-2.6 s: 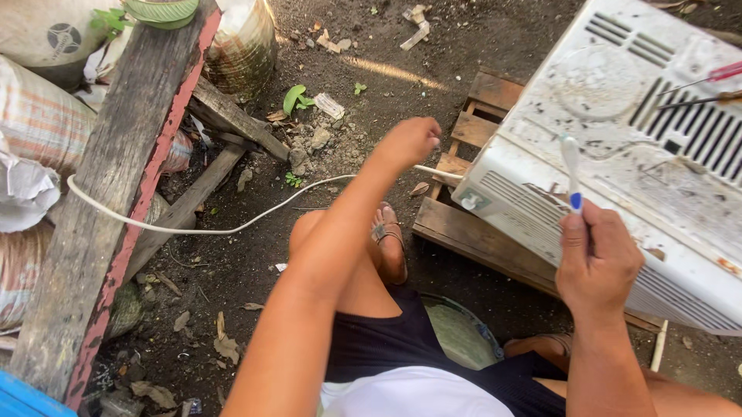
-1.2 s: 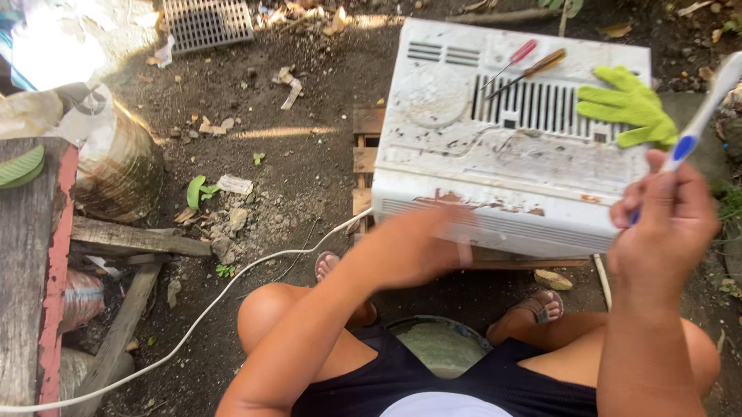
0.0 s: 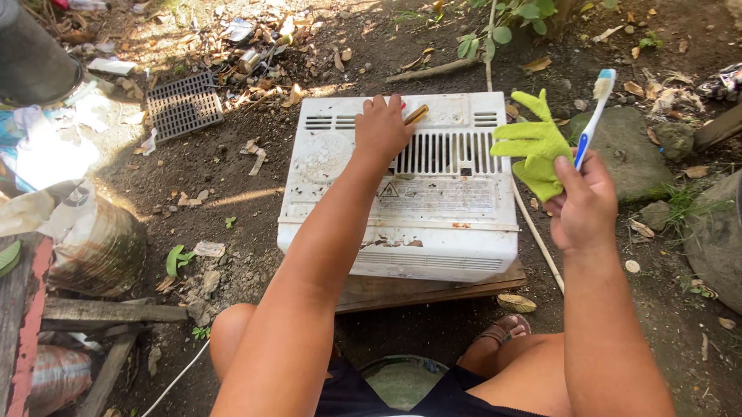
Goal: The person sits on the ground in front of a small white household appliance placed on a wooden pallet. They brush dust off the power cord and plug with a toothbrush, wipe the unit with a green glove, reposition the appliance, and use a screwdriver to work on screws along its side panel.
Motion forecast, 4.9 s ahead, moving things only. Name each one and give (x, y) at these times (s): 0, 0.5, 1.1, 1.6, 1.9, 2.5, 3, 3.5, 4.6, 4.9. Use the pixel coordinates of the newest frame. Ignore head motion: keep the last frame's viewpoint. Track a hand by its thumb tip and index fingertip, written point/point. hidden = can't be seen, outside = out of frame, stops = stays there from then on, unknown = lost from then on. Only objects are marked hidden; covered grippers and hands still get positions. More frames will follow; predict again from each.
white and blue toothbrush: (590, 125) (532, 123) (204, 125) (89, 235) (25, 252) (29, 268) (159, 208) (281, 203) (258, 212) (260, 211)
green glove: (536, 146) (480, 161) (452, 183) (206, 210) (304, 151) (196, 253) (684, 255) (386, 165) (456, 219) (459, 196)
red-handled screwdriver: (402, 105) (341, 123) (225, 156) (110, 221) (38, 262) (61, 280) (176, 227) (278, 208) (251, 217) (254, 216)
amber-handled screwdriver: (412, 117) (405, 104) (199, 151) (40, 242) (2, 273) (18, 290) (156, 232) (272, 214) (245, 223) (248, 224)
left hand: (415, 125)/(399, 105) (422, 117)/(415, 120) (195, 129)/(219, 129) (15, 224)/(56, 223) outside/(16, 248) (5, 265)/(43, 263) (155, 201)/(168, 207) (272, 192)/(280, 197) (251, 201)/(259, 205) (252, 200)/(259, 205)
right hand: (562, 159)/(565, 157) (509, 164)/(499, 158) (459, 187)/(467, 195) (227, 209)/(224, 200) (312, 170)/(305, 150) (214, 234)/(197, 221) (636, 220)/(631, 210) (379, 196)/(367, 177) (476, 253)/(451, 225) (472, 221)/(454, 195)

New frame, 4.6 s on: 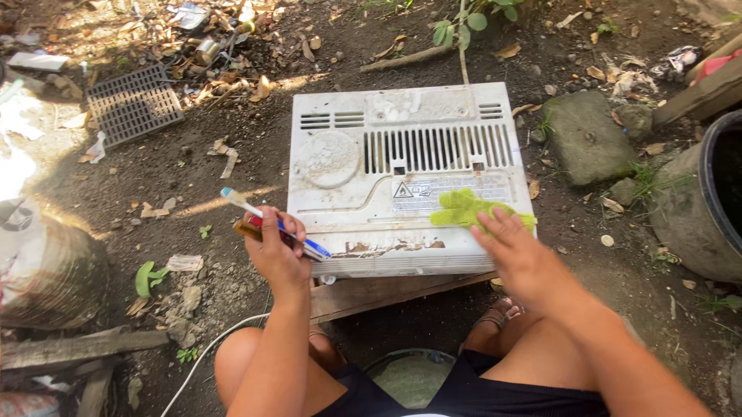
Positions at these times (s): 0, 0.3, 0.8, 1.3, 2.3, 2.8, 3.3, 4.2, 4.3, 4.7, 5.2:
white and blue toothbrush: (272, 221) (275, 220) (283, 216) (282, 215) (269, 217) (268, 223) (271, 223) (256, 233) (261, 230) (260, 223) (260, 231)
green glove: (473, 211) (472, 185) (478, 89) (487, 75) (481, 121) (460, 144) (564, 141) (229, 176) (256, 119) (292, 148) (367, 96)
red-handled screwdriver: (262, 227) (266, 225) (273, 219) (273, 218) (261, 221) (259, 229) (265, 229) (253, 241) (252, 235) (251, 228) (251, 238)
amber-handled screwdriver: (257, 235) (262, 235) (269, 231) (269, 228) (257, 231) (253, 240) (258, 238) (241, 248) (243, 243) (242, 238) (243, 246)
left hand: (264, 210)/(272, 214) (265, 209)/(273, 213) (275, 205)/(282, 210) (278, 204)/(284, 209) (259, 205)/(269, 212) (260, 216)/(266, 217) (262, 217)/(272, 218) (240, 223)/(251, 225) (247, 220)/(256, 222) (244, 215)/(252, 217) (246, 222)/(256, 225)
right hand: (506, 245)/(481, 219) (495, 213)/(475, 188) (505, 64)/(494, 60) (469, 99)/(471, 88) (499, 142)/(495, 118) (501, 165)/(491, 140) (586, 166)/(592, 141) (253, 162)/(249, 155) (297, 126)/(288, 112) (304, 184)/(294, 173) (353, 116)/(346, 118)

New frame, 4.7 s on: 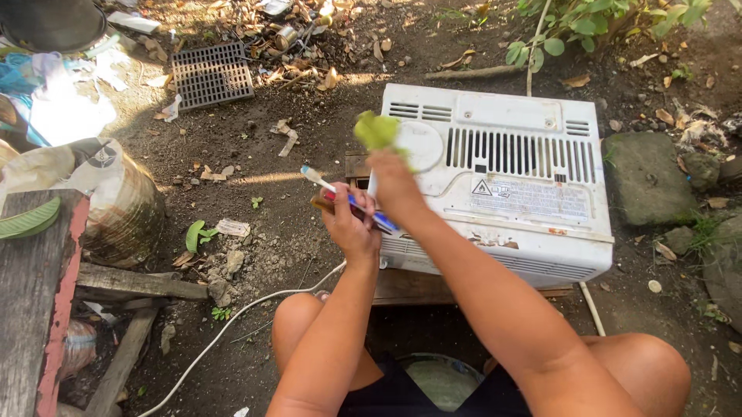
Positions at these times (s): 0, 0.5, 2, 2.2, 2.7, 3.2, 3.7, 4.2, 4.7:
white and blue toothbrush: (348, 197) (350, 204) (367, 206) (384, 199) (345, 126) (382, 91) (369, 102) (401, 111) (435, 227)
green glove: (380, 136) (462, 98) (629, 144) (594, 196) (610, 189) (610, 195) (612, 188) (609, 198) (448, 225)
red-handled screwdriver: (339, 200) (340, 209) (359, 208) hidden hidden hidden hidden hidden (419, 248)
amber-handled screwdriver: (329, 207) (332, 215) (348, 213) (370, 200) (334, 107) (374, 79) (362, 93) (393, 101) (423, 256)
left hand: (335, 186)/(341, 190) (340, 193)/(346, 197) (367, 193)/(365, 199) (387, 190)/(383, 197) (356, 103)/(356, 107) (395, 77)/(392, 88) (382, 86)/(380, 90) (416, 99)/(414, 103) (452, 256)/(425, 224)
right hand: (384, 171)/(375, 159) (445, 114)/(435, 116) (612, 179)/(603, 168) (605, 244)/(589, 221) (593, 232)/(617, 205) (579, 240)/(615, 219) (594, 230)/(618, 211) (626, 228)/(629, 215) (466, 248)/(464, 235)

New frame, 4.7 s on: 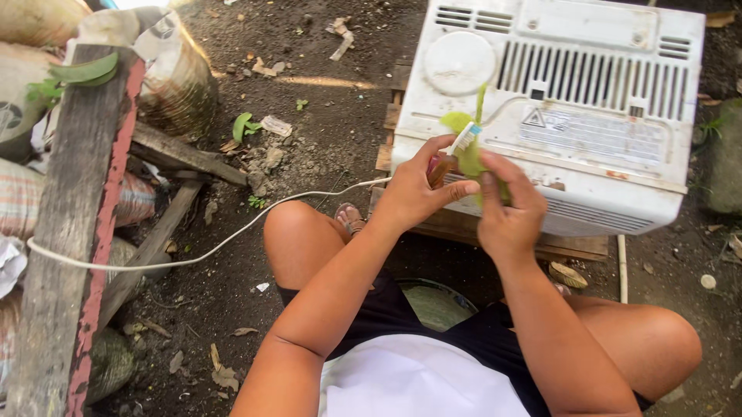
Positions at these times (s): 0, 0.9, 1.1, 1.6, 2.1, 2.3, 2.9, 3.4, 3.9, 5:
white and blue toothbrush: (459, 146) (377, 139) (357, 114) (489, 130) (509, 53) (330, 72) outside (126, 322) (200, 241) (335, 92)
green glove: (470, 141) (393, 152) (384, 149) stops
red-handled screwdriver: (436, 166) hidden hidden (482, 134) (500, 63) hidden hidden hidden hidden (326, 98)
amber-handled screwdriver: (438, 175) hidden hidden (470, 134) (491, 72) (329, 88) outside (137, 327) (204, 247) (328, 93)
black oval plastic basin: hidden hidden hidden hidden hidden outside outside outside outside (77, 215)
left hand: (467, 179)/(450, 142) (388, 148)/(388, 136) (373, 111)/(368, 107) (500, 147)/(499, 122) (518, 74)/(509, 59) (349, 92)/(331, 62) outside outside outside outside
right hand: (485, 173)/(486, 157) (489, 184)/(484, 175) (484, 188)/(481, 178) (489, 196)/(522, 143) (498, 106)/(499, 106) (349, 120)/(349, 124) (116, 414)/(130, 401) (163, 334)/(178, 330) (230, 257)/(241, 259) (333, 138)/(343, 153)

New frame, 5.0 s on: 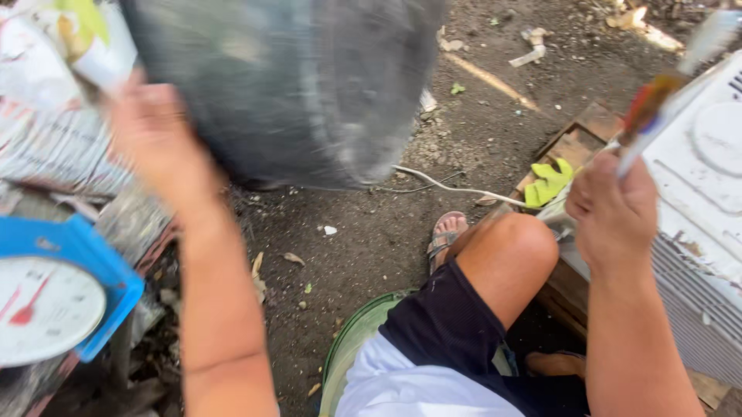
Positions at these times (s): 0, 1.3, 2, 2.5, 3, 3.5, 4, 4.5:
white and blue toothbrush: (661, 110) hidden outside outside outside (735, 197) (717, 246) (709, 229)
green glove: (548, 183) (548, 183) (548, 183) (548, 183) (553, 177) (517, 113) (507, 117) (507, 117)
red-handled screwdriver: (640, 110) hidden hidden outside outside (671, 215) (653, 236) (641, 213)
amber-handled screwdriver: (649, 107) hidden outside outside outside (673, 192) (685, 221) (664, 195)
black oval plastic basin: (290, 87) (490, 130) (502, 133) stops
left hand: (170, 91)/(147, 71) (440, 137)/(440, 126) (729, 226)/outside (594, 136)/(589, 130) (570, 175)/(569, 173) (551, 93)/(535, 71) (674, 241)/(677, 249) (671, 215)/(674, 198)

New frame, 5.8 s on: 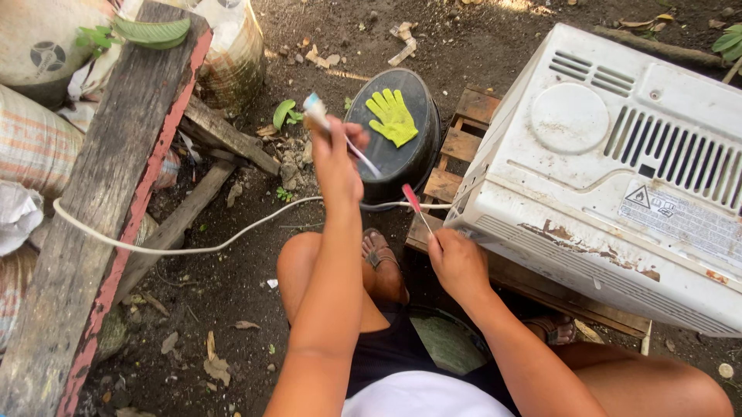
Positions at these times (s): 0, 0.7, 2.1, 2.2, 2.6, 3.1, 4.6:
white and blue toothbrush: (343, 138) (384, 135) (429, 165) (429, 165) (429, 165) (429, 165) hidden
red-handled screwdriver: (416, 205) (432, 260) hidden hidden hidden hidden (696, 415)
amber-handled screwdriver: (322, 130) (395, 138) (402, 157) (402, 157) (402, 157) (402, 157) hidden
white appliance: (620, 180) (620, 180) (620, 180) (620, 180) (599, 183) (623, 194) (654, 264)
left hand: (344, 124)/(342, 120) (390, 139)/(372, 118) (656, 302)/(655, 287) (589, 253)/(581, 233) (440, 179)/(443, 155) (493, 193)/(476, 156) (621, 337)/(638, 327)
right hand: (429, 239)/(435, 245) (459, 279)/(463, 284) (701, 337)/(686, 325) outside outside/(730, 242) outside/(713, 218) (691, 413)/(693, 397)

